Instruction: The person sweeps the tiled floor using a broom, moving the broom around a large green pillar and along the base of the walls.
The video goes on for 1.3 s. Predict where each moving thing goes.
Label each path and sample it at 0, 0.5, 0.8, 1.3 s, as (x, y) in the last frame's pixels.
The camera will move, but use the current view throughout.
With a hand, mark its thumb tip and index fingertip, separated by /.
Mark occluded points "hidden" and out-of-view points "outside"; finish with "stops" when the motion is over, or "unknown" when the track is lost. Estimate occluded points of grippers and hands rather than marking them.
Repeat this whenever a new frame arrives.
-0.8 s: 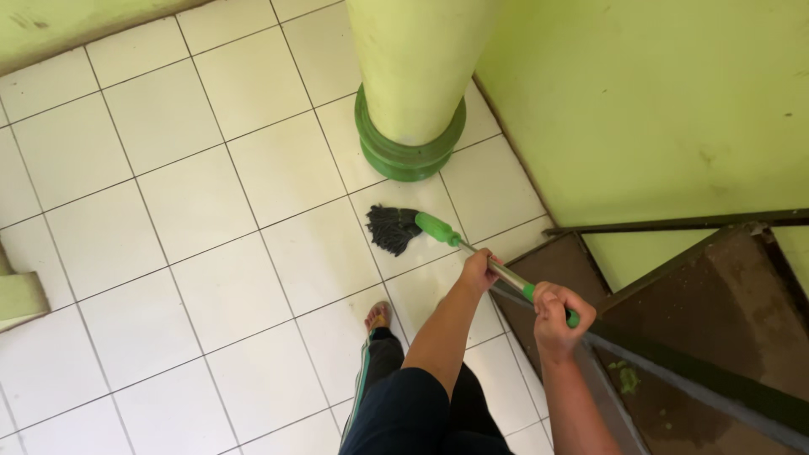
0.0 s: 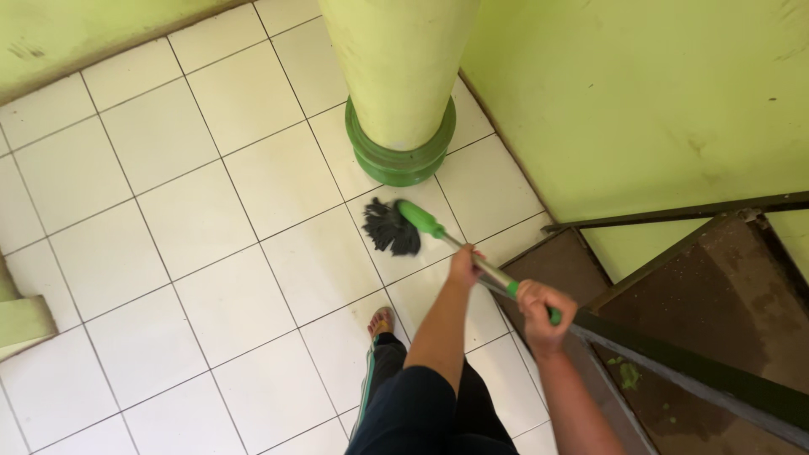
green-handled mop with dark head: (460, 246) (471, 261) (487, 253) (464, 231)
left hand: (473, 242)/(475, 244) (498, 256)/(497, 261) (504, 249)/(501, 254) (475, 224)/(478, 228)
right hand: (529, 295)/(535, 312) (544, 290)/(545, 309) (473, 307)/(484, 313) (538, 265)/(530, 274)

